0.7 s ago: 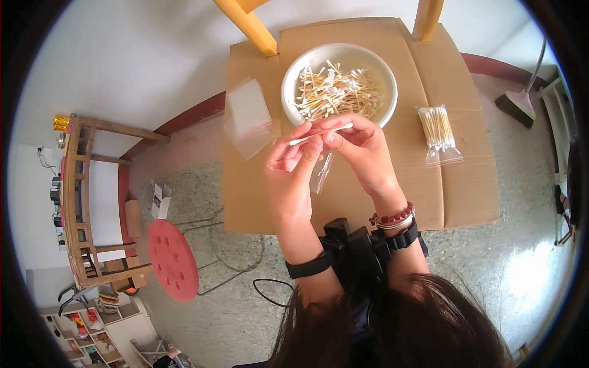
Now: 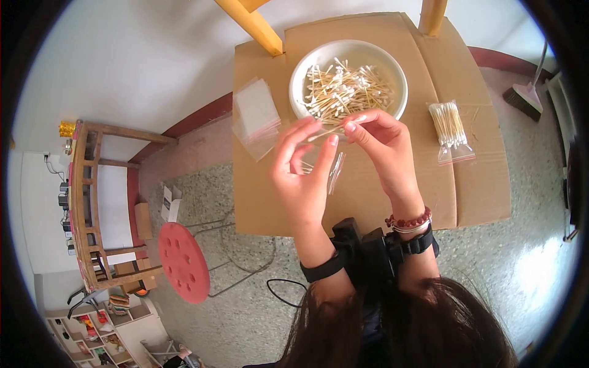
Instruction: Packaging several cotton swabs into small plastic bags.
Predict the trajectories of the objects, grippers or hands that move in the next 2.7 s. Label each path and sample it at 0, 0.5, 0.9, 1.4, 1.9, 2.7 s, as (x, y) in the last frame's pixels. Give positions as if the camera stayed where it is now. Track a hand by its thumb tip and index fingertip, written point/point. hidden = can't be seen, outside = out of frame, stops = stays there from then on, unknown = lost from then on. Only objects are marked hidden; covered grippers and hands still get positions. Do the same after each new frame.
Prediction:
double-tipped wooden cotton swab: (333, 130) (321, 140) (323, 141) (347, 119) (354, 129) hidden
small clear zip bag with a few swabs: (331, 170) (331, 170) (331, 170) (331, 170) (308, 160) (310, 167)
left hand: (333, 138)/(314, 122) (326, 143)/(314, 135) (308, 150)/(303, 139) (330, 149)/(316, 142) (328, 173)/(323, 160) (326, 166)/(313, 149)
right hand: (348, 131)/(347, 125) (334, 136)/(336, 119) (336, 143)/(337, 134) (357, 120)/(357, 117) (366, 117)/(367, 105) (338, 165)/(339, 159)

